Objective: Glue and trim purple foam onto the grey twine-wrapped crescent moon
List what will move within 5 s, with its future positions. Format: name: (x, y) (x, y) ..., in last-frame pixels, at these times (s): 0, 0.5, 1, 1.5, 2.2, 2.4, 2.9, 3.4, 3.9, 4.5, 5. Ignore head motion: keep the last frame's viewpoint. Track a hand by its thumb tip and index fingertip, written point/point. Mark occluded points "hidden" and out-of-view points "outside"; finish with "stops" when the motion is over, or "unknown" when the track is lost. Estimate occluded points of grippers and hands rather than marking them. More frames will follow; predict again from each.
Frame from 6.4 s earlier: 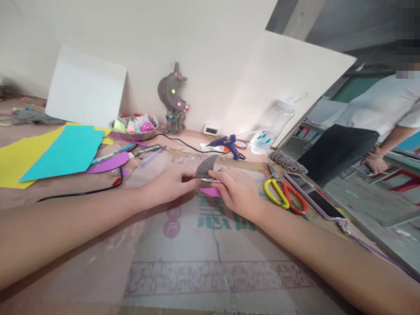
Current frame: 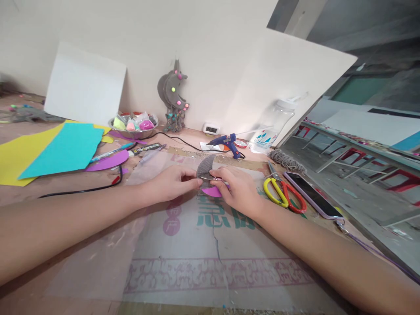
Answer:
small metal thread snips: (210, 179) (212, 178) (216, 179) (210, 177) (210, 179) (210, 178) (210, 178) (209, 179) (221, 173) (222, 180) (221, 180)
left hand: (203, 182)/(191, 191) (203, 182)/(193, 192) (201, 181)/(196, 190) (202, 181)/(193, 190) (202, 183)/(193, 192) (203, 183)/(193, 192) (202, 182)/(194, 191) (203, 182)/(194, 192) (202, 181)/(195, 191) (201, 171)/(196, 182) (201, 176)/(191, 185)
right hand: (214, 181)/(211, 177) (215, 181)/(212, 176) (213, 183)/(213, 173) (214, 181)/(212, 177) (213, 182)/(212, 179) (213, 182)/(211, 179) (215, 182)/(213, 177) (212, 182)/(211, 179) (212, 182)/(215, 168) (219, 183)/(215, 184) (212, 182)/(213, 184)

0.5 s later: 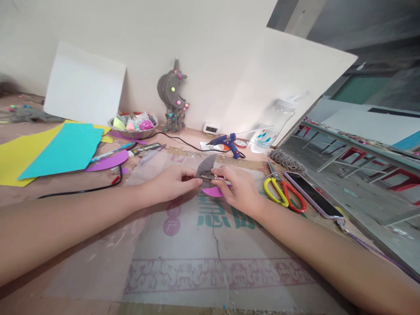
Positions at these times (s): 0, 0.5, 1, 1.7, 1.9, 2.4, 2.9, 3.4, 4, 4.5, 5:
small metal thread snips: (213, 178) (216, 179) (210, 177) (210, 179) (210, 178) (210, 178) (209, 179) (221, 173) (222, 180) stops
left hand: (203, 182)/(193, 192) (202, 181)/(196, 190) (202, 181)/(193, 190) (203, 183)/(193, 192) (203, 183)/(193, 192) (202, 182)/(194, 191) (203, 182)/(194, 192) (202, 181)/(195, 191) (201, 171)/(196, 182) (201, 175)/(191, 185) unknown
right hand: (215, 181)/(212, 176) (214, 183)/(213, 173) (214, 181)/(212, 177) (213, 182)/(212, 179) (213, 182)/(211, 179) (215, 181)/(213, 177) (213, 182)/(211, 179) (212, 181)/(216, 168) (220, 183)/(216, 183) stops

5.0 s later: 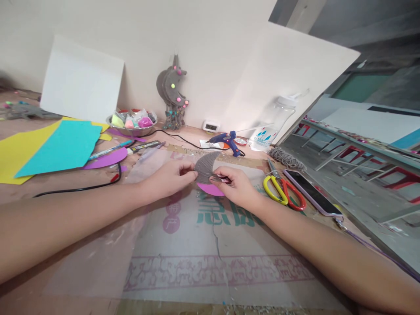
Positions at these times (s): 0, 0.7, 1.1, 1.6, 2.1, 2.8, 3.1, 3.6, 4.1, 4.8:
small metal thread snips: (221, 179) (221, 179) (220, 176) (211, 175) (210, 175) (211, 175) (210, 174) (210, 175) (219, 179) (221, 180)
right hand: (213, 181)/(213, 182) (214, 181)/(213, 183) (211, 182)/(213, 175) (214, 178)/(214, 173) (214, 178)/(215, 174) (214, 178)/(215, 172) (214, 178)/(215, 174) (214, 177)/(215, 176) (218, 181)/(215, 177) (217, 184)/(213, 185)

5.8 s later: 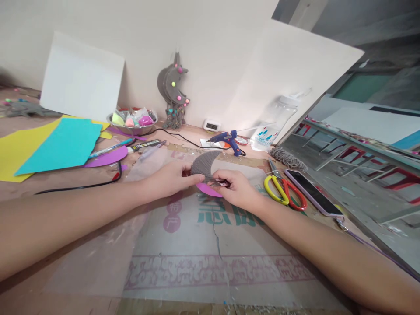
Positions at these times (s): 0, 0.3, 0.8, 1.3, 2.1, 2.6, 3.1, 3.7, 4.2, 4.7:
twine-wrapped purple foam crescent moon: (203, 173) (204, 172) (206, 170) (205, 169) (208, 170) (207, 167) (229, 152) (206, 178) (206, 178) (205, 170)
small metal thread snips: (221, 182) (221, 180) (224, 176) (224, 176) (223, 174) (222, 173) (241, 154) (223, 179) (221, 162) (223, 171)
left hand: (205, 178)/(199, 185) (204, 181)/(201, 186) (204, 178)/(199, 185) (202, 177)/(202, 184) (203, 171)/(199, 180) (200, 163)/(196, 174) (213, 191)/(220, 206) (201, 160)/(197, 159) (205, 168)/(198, 175) (203, 167)/(199, 172)
right hand: (213, 185)/(216, 188) (212, 181)/(218, 188) (213, 176)/(220, 185) (213, 176)/(219, 185) (214, 174)/(223, 184) (217, 171)/(225, 181) (236, 152)/(236, 161) (216, 179)/(224, 187) (225, 165)/(221, 154) (245, 152)/(245, 142)

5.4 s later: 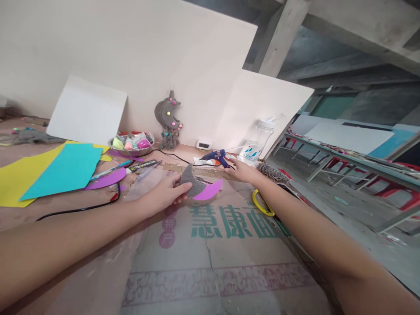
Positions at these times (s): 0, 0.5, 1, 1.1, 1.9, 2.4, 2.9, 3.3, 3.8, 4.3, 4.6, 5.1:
twine-wrapped purple foam crescent moon: (198, 187) (198, 185) (193, 184) (192, 183) (192, 177) stops
blue hot glue gun: (217, 157) (215, 157) (239, 159) (239, 170) (228, 193) (225, 192) stops
left hand: (194, 184)/(190, 190) (195, 186)/(191, 188) (190, 182)/(182, 190) (190, 181)/(183, 188) (188, 178)/(183, 184) (186, 178)/(183, 183) (187, 177)/(184, 182) (187, 177)/(186, 181) (186, 177)/(183, 183) stops
right hand: (224, 170)/(227, 159) (214, 165)/(216, 162) (229, 167)/(228, 166) (228, 178)/(226, 181) (220, 200)/(221, 203) (217, 199)/(221, 202) (219, 199)/(221, 200) (218, 199)/(219, 199) (217, 200)/(222, 201) (215, 200)/(217, 200) (216, 200)/(220, 201) (215, 199)/(220, 198)

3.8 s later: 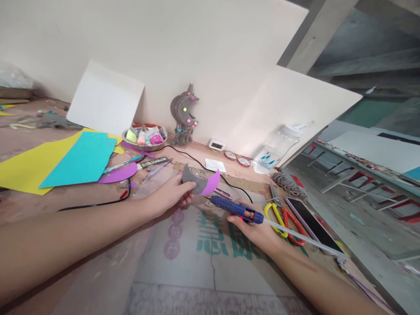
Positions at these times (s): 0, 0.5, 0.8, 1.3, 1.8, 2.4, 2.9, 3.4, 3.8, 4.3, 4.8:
blue hot glue gun: (237, 209) (236, 207) (236, 207) (236, 207) (236, 208) (236, 207) (238, 204) (238, 203) (237, 204) (239, 201) (242, 199)
right hand: (227, 214)/(232, 215) (225, 214)/(226, 213) (226, 213)/(230, 214) (225, 212)/(230, 210) (225, 213)/(230, 211) (225, 211)/(228, 205) (228, 208)/(228, 205) (228, 206)/(229, 203) (228, 208)/(228, 206) (230, 205)/(230, 204) (232, 202)/(232, 198)

